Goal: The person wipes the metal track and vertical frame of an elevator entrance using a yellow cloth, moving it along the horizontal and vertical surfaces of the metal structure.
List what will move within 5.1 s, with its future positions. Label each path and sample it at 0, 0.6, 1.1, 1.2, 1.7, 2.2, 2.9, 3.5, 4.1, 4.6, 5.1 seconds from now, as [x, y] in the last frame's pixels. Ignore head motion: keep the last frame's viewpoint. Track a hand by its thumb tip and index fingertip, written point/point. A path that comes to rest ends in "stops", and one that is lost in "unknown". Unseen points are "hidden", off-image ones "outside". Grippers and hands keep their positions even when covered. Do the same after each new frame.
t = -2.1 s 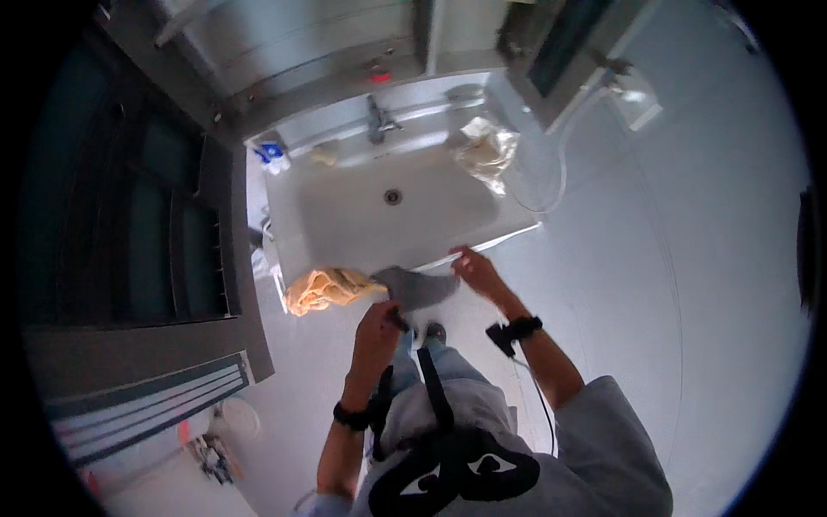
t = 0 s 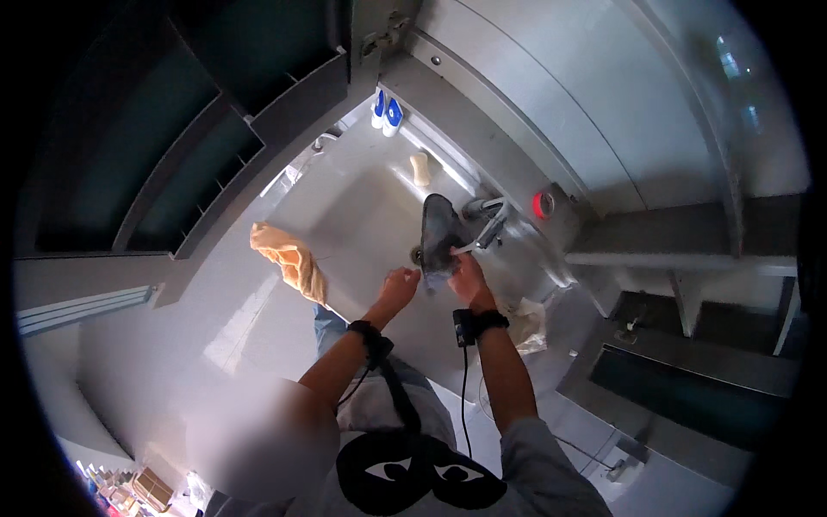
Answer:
yellow and grey cloth: [441, 235] [460, 257] [457, 260] [465, 272] [469, 257] [465, 270] [462, 276] [461, 269] [469, 269] [468, 265] [460, 259]
left hand: [424, 273]/[413, 275] [456, 249]/[458, 244] [441, 254]/[432, 245] [464, 264]/[456, 258] [460, 253]/[451, 256] [460, 251]/[459, 240] [462, 254]/[461, 255] [451, 260]/[451, 244] [461, 260]/[461, 244] [466, 271]/[460, 255] [468, 247]/[451, 244]
right hand: [455, 249]/[446, 247] [473, 283]/[468, 276] [460, 258]/[454, 256] [467, 270]/[465, 263] [471, 262]/[473, 251] [464, 245]/[449, 251] [470, 245]/[456, 249] [469, 243]/[460, 248] [469, 237]/[459, 243] [471, 245]/[467, 250] [479, 252]/[465, 253]

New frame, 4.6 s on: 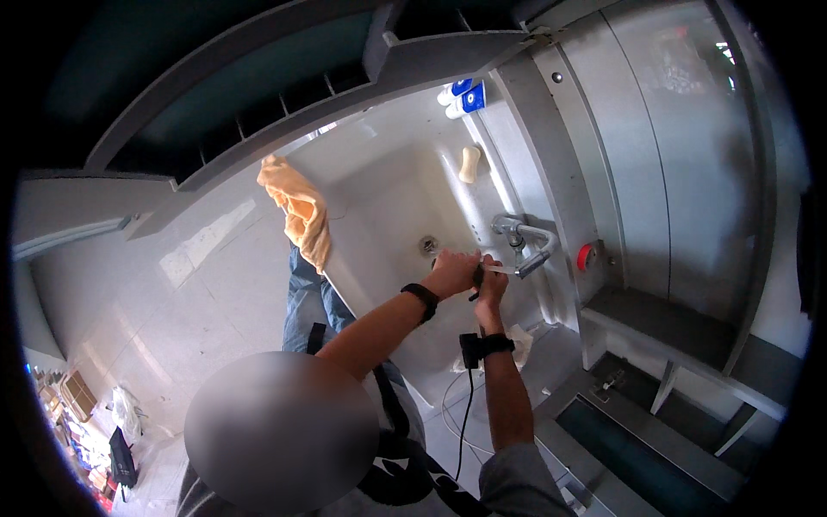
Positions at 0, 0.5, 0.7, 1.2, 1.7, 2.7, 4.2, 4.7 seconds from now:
yellow and grey cloth: [478, 275] [475, 268] [479, 271] [480, 280] [468, 262] [470, 267] [444, 231] [451, 259]
left hand: [477, 281]/[475, 262] [488, 259]/[468, 248] [484, 258]/[471, 249] [477, 290]/[485, 260] [473, 271]/[466, 246] [468, 263]/[465, 259] [438, 215]/[441, 220] [424, 248]/[424, 257]
right hand: [488, 256]/[481, 259] [497, 268]/[480, 262] [496, 266]/[475, 257] [492, 265]/[481, 258] [493, 263]/[479, 251] [489, 269]/[480, 266] [461, 263]/[447, 234] [463, 265]/[456, 253]

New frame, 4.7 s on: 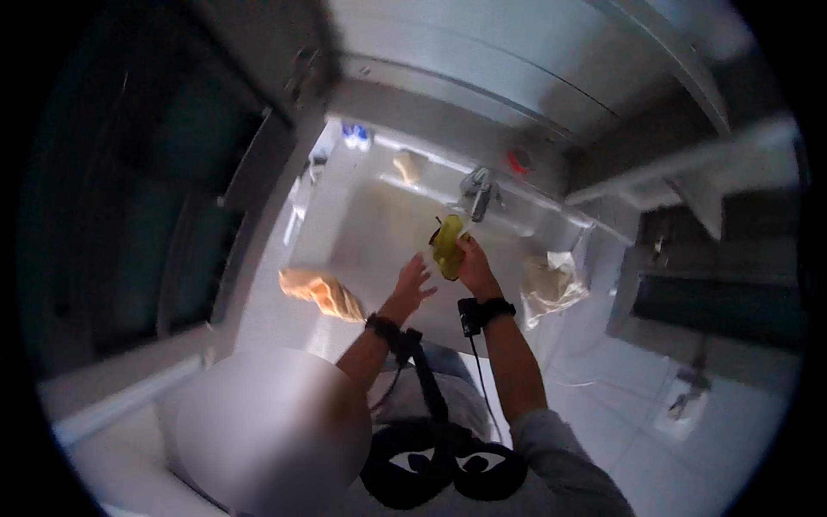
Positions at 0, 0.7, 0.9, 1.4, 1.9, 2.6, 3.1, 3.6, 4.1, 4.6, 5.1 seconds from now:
yellow and grey cloth: [447, 246] [484, 239] [480, 241] [473, 235] [476, 218] [480, 228] [484, 254] [481, 249] [486, 255] [483, 240] [483, 230]
left hand: [420, 254]/[430, 258] [471, 224]/[475, 227] [472, 232]/[468, 231] [463, 226]/[460, 231] [475, 222]/[468, 221] [483, 243]/[472, 214] [476, 250]/[471, 233] [473, 235]/[469, 218] [475, 250]/[476, 234] [483, 244]/[474, 229] [487, 236]/[483, 230]
right hand: [458, 242]/[448, 238] [472, 254]/[473, 237] [475, 233]/[464, 233] [481, 221]/[471, 223] [480, 224]/[467, 228] [491, 215]/[476, 221] [479, 227]/[481, 232] [473, 212]/[467, 222] [477, 227]/[479, 227] [484, 230]/[482, 230] [513, 204]/[504, 204]

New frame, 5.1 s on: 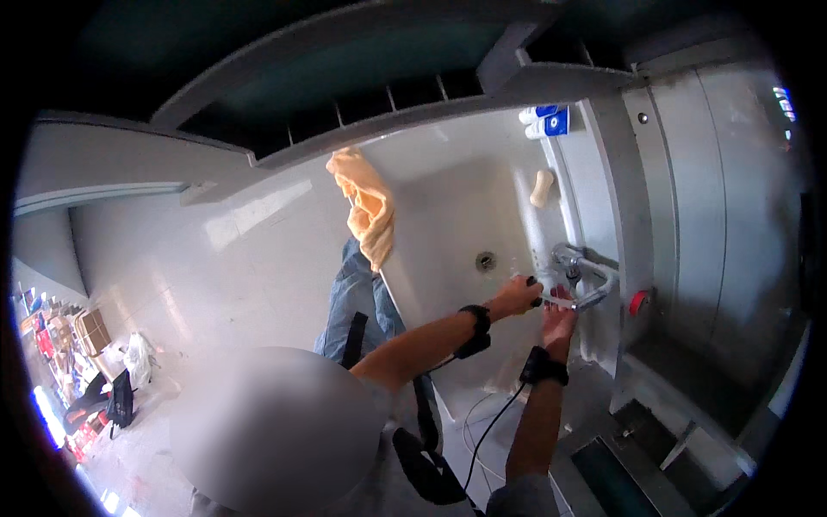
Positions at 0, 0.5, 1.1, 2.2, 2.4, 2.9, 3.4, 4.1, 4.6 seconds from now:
yellow and grey cloth: [534, 292] [522, 292] [530, 287] [508, 300] [512, 299] [534, 293] [530, 295] [549, 292] [541, 308]
left hand: [532, 300]/[533, 292] [531, 270]/[530, 282] [548, 287]/[541, 280] [520, 299]/[509, 293] [524, 280]/[522, 295] [540, 294]/[536, 282] [532, 298]/[527, 275] [542, 301]/[559, 278] [531, 308]/[537, 299]
right hand: [573, 300]/[564, 290] [579, 317]/[572, 314] [584, 306]/[575, 296] [524, 314]/[521, 309] [567, 310]/[565, 308] [571, 296]/[575, 290] [543, 309]/[532, 298] [565, 281]/[554, 281] [555, 286]/[547, 293]

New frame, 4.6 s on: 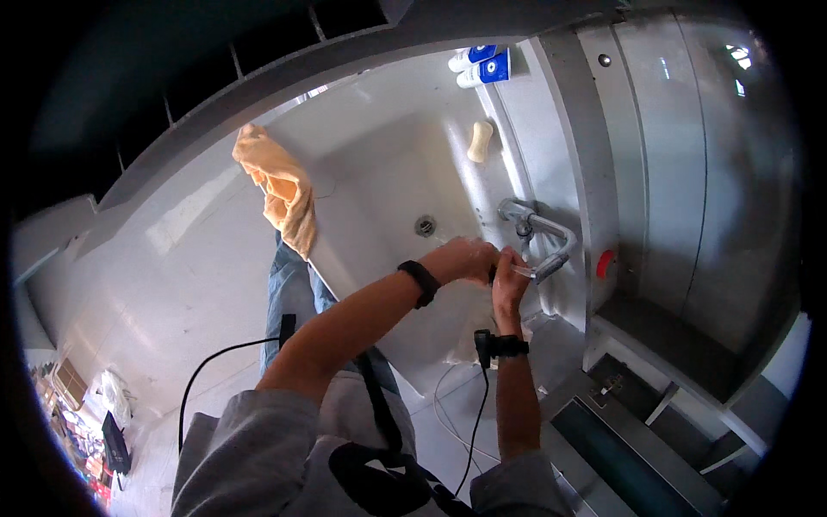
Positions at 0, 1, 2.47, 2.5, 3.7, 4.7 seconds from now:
yellow and grey cloth: [494, 273] [503, 252] [457, 235] [456, 236] [507, 285] [345, 262]
left hand: [482, 274]/[488, 264] [502, 265]/[480, 262] [490, 216]/[471, 226] [491, 216]/[471, 227] [192, 326]/[193, 323] [190, 342]/[190, 331]
right hand: [506, 248]/[499, 256] [529, 265]/[524, 266] [419, 331]/[434, 323] [419, 330]/[435, 321] [527, 261]/[513, 269] [357, 222]/[330, 243]

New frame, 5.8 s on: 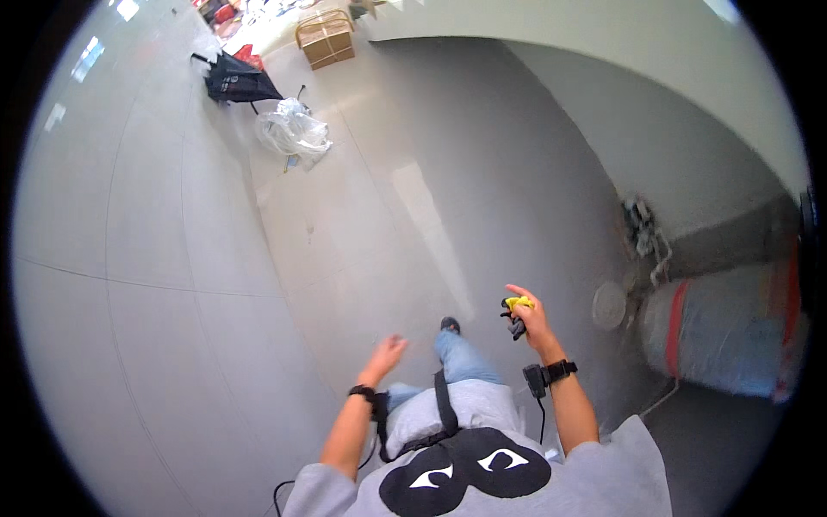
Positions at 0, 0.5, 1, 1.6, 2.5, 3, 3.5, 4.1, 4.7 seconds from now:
yellow and grey cloth: [516, 315] [484, 118] [446, 56] [382, 31] outside outside outside [185, 27] [146, 63]
left hand: [405, 342]/[398, 338] [330, 356]/[333, 365] [307, 73]/[309, 75] [276, 131]/[277, 138] [249, 53]/[249, 55] [227, 23]/[227, 26] [223, 12]/[224, 15] [187, 29]/[185, 33] [149, 59]/[150, 61]
right hand: [514, 307]/[510, 300] [483, 100]/[484, 110] [451, 45]/[447, 50] [376, 27]/[382, 32] outside outside outside [185, 25]/[185, 26] [146, 63]/[144, 64]

